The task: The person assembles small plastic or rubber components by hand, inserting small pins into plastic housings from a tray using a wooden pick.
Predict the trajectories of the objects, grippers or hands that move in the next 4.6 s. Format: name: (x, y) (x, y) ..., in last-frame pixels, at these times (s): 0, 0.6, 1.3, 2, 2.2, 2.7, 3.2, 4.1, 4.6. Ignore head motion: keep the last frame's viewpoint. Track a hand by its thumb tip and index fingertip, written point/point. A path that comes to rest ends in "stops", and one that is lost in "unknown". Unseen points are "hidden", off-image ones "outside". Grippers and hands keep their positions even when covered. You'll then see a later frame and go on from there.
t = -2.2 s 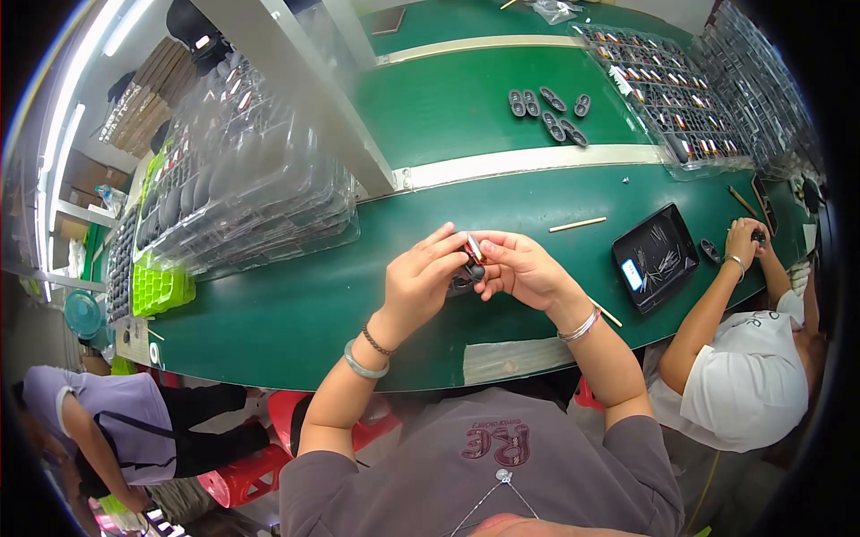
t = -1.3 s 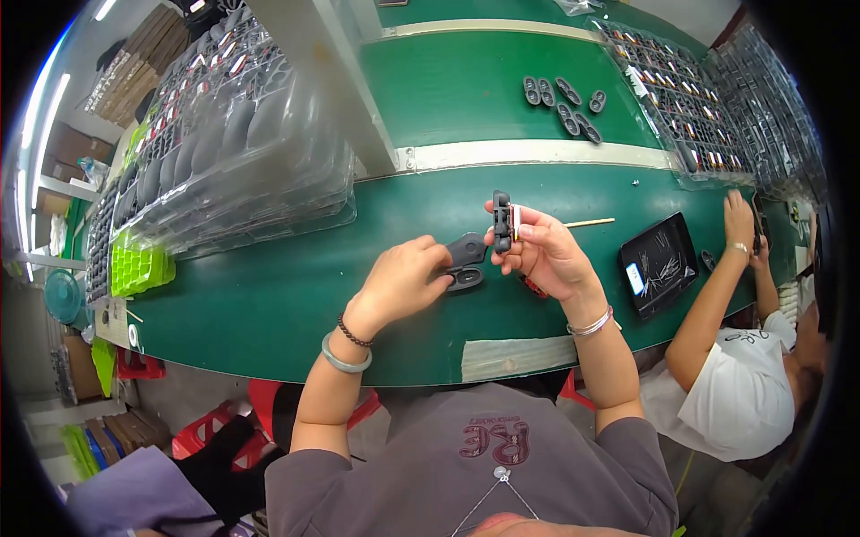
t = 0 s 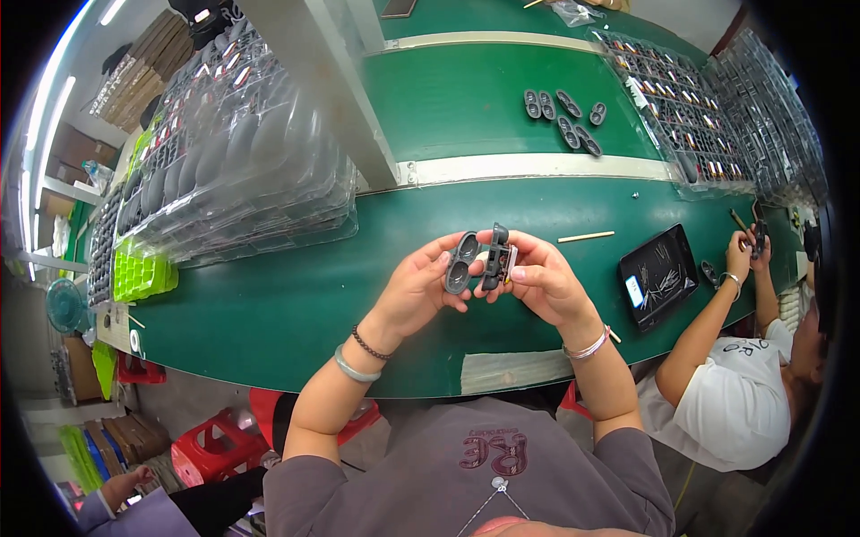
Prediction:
gray earbud case housing with battery: (499, 259) (493, 263) (493, 260) (483, 263) (484, 261) (480, 266) stops
left hand: (443, 252)/(468, 237) (453, 256)/(467, 239) (458, 267)/(462, 241) (454, 268)/(452, 236) (454, 266)/(452, 235) (460, 268)/(458, 239) stops
right hand: (512, 268)/(481, 236) (507, 272)/(483, 237) (506, 270)/(483, 233) (496, 265)/(472, 246) (497, 267)/(474, 243) (494, 269)/(470, 250) (494, 269)/(468, 250) stops

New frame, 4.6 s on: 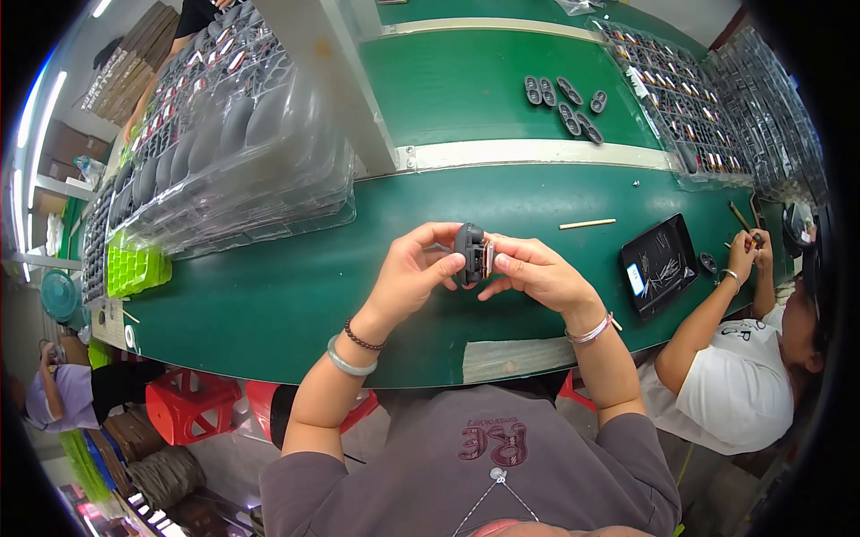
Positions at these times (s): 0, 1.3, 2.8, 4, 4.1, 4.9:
gray earbud case housing with battery: (480, 256) (477, 249) (449, 249) (459, 255) stops
gray oval case lid: (465, 252) (473, 235) (461, 244) (472, 248) (473, 247) (463, 250)
gray oval case lid: (708, 263) (708, 263) (708, 263) (708, 263) (708, 263) (625, 239)
right hand: (496, 256)/(464, 240) (480, 265)/(479, 225) (650, 240)/(654, 241) (705, 236)/(711, 230) (705, 234)/(713, 226) (611, 244)/(613, 230)

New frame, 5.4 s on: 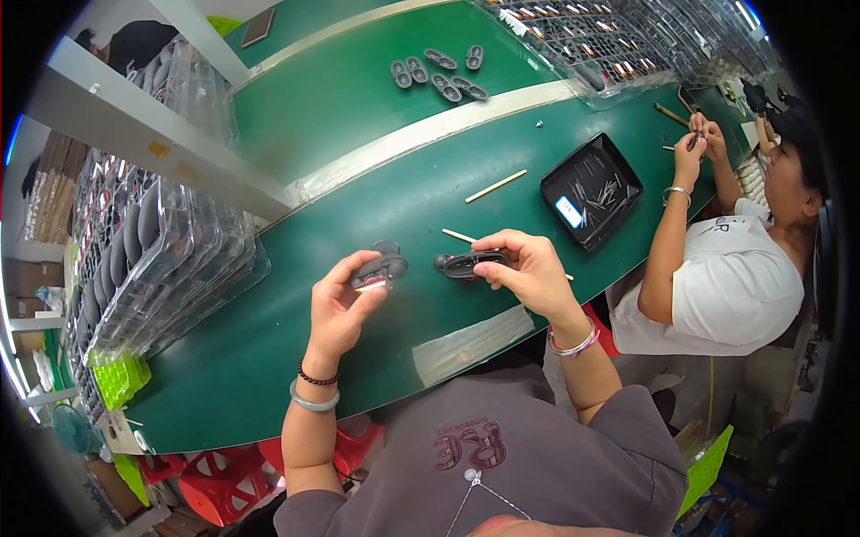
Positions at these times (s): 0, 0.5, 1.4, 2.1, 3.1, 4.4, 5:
gray earbud case housing with battery: (378, 275) (380, 275) (428, 325) (423, 317) (399, 288) stops
gray oval case lid: (378, 264) (381, 266) (431, 315) (426, 305) (400, 277) (390, 268) (392, 273)
gray oval case lid: (473, 264) (470, 261) (451, 280) (440, 278) (469, 214) stops
left hand: (386, 291)/(377, 253) (386, 291)/(379, 254) (429, 347)/(434, 301) (428, 332)/(425, 289) (406, 303)/(397, 267) (401, 298)/(390, 258) (402, 304)/(391, 262)
right hand: (478, 269)/(475, 251) (493, 247)/(472, 242) (464, 276)/(452, 263) (459, 281)/(445, 263) (483, 210)/(486, 201) (585, 181)/(591, 183) (581, 187)/(579, 175)

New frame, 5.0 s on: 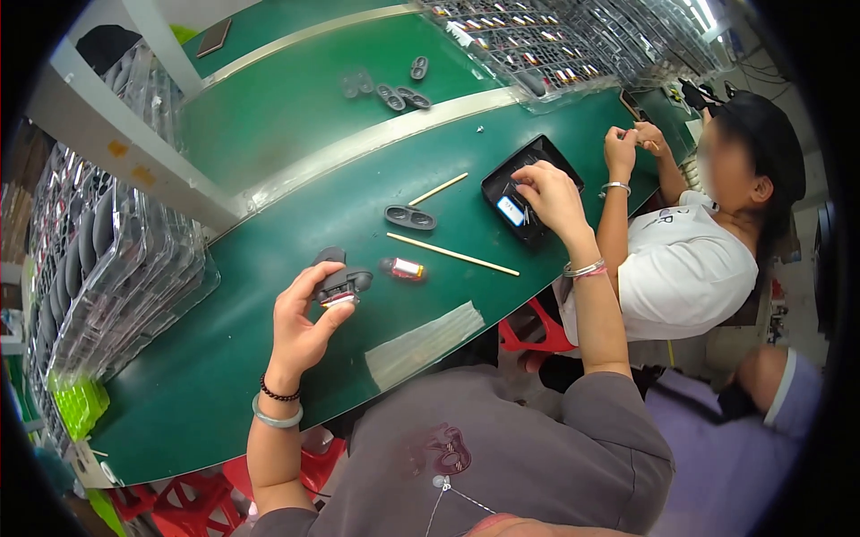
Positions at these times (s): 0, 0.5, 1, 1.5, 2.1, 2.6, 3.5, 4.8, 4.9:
gray earbud case housing with battery: (343, 290) (341, 287) (347, 286) (356, 295) (353, 298) (354, 298) (350, 288) (372, 307) (372, 307)
gray oval case lid: (340, 278) (339, 275) (344, 275) (356, 283) (352, 285) (353, 284) (349, 277) (372, 294) (372, 294)
long wooden pick: (453, 254) (453, 254) (453, 254) (453, 254) (453, 254) (453, 254) (464, 254) (456, 301) (456, 301)
small metal hinge pin: hidden hidden (529, 176) (392, 259) (368, 283) (373, 282) hidden hidden hidden
left hand: (352, 308)/(338, 267) (353, 305)/(339, 264) (357, 301)/(345, 263) (364, 316)/(352, 271) (365, 316)/(353, 272) (366, 315)/(352, 272) (359, 308)/(347, 267) (378, 327)/(369, 284) (378, 327)/(369, 284)
right hand: (523, 187)/(520, 176) (514, 183)/(515, 181) (525, 172)/(532, 177) (401, 266)/(394, 248) (381, 283)/(382, 279) (390, 289)/(385, 276) (442, 239)/(431, 229) (422, 298)/(399, 285) (422, 298)/(400, 286)

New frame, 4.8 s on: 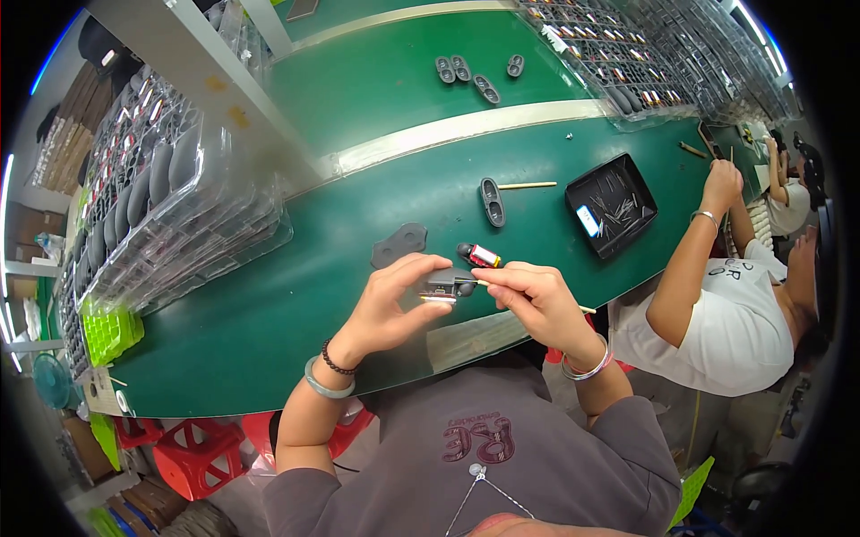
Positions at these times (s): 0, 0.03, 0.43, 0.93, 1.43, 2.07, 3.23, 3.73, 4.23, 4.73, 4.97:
gray earbud case housing with battery: (445, 289) (445, 289) (448, 292) (451, 298) (448, 295) (448, 295) (445, 296) (439, 289) (435, 288) (400, 259) (385, 253)
gray oval case lid: (447, 275) (448, 275) (452, 280) (455, 284) (452, 280) (451, 282) (448, 282) (439, 276) (439, 275) (403, 248) (387, 239)
long wooden pick: (533, 295) (534, 295) (539, 298) (534, 303) (538, 291) (534, 294) (545, 293) (532, 283) (545, 287) (503, 281) (474, 297)
left hand: (447, 309)/(446, 266) (447, 309)/(446, 266) (450, 313)/(453, 269) (453, 315)/(455, 274) (448, 315)/(452, 270) (453, 315)/(452, 272) (449, 317)/(448, 271) (447, 309)/(445, 262) (446, 310)/(442, 261) (408, 283)/(399, 236) (390, 274)/(385, 223)
right hand: (495, 288)/(476, 272) (495, 288)/(476, 272) (493, 292)/(478, 277) (483, 296)/(478, 278) (491, 291)/(484, 279) (485, 292)/(478, 280) (490, 296)/(485, 287) (488, 281)/(480, 268) (493, 290)/(483, 278) (462, 276)/(456, 271) (432, 308)/(419, 296)

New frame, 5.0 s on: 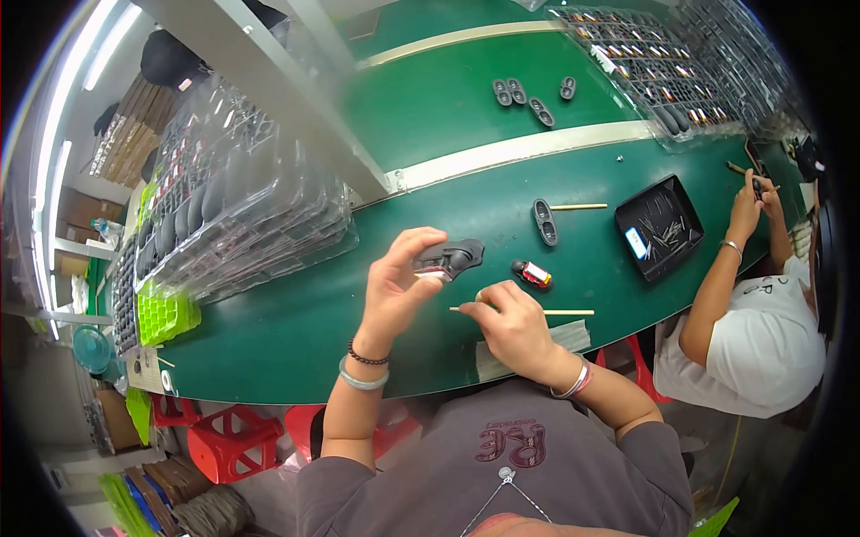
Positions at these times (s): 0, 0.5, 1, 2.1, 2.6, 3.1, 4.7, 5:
gray earbud case housing with battery: (442, 263) (462, 263) (462, 259) (139, 220) hidden hidden hidden hidden
gray oval case lid: (445, 251) (469, 256) (464, 249) (138, 215) hidden hidden hidden hidden
gray oval case lid: (544, 222) (544, 222) (544, 222) (544, 222) (544, 222) (543, 223) (476, 247) (476, 251)
left hand: (446, 283)/(443, 236) (448, 271)/(455, 244) (449, 255)/(451, 243) (135, 217)/(131, 221) (140, 223)/(133, 233) (332, 255)/(328, 243) (462, 250)/(464, 234) (465, 252)/(468, 242)
right hand: (483, 319)/(471, 306) (474, 275)/(471, 235) (474, 266)/(462, 243) (541, 188)/(532, 187) (565, 168)/(565, 164) (553, 221)/(553, 195) (492, 239)/(479, 231) (490, 245)/(478, 240)

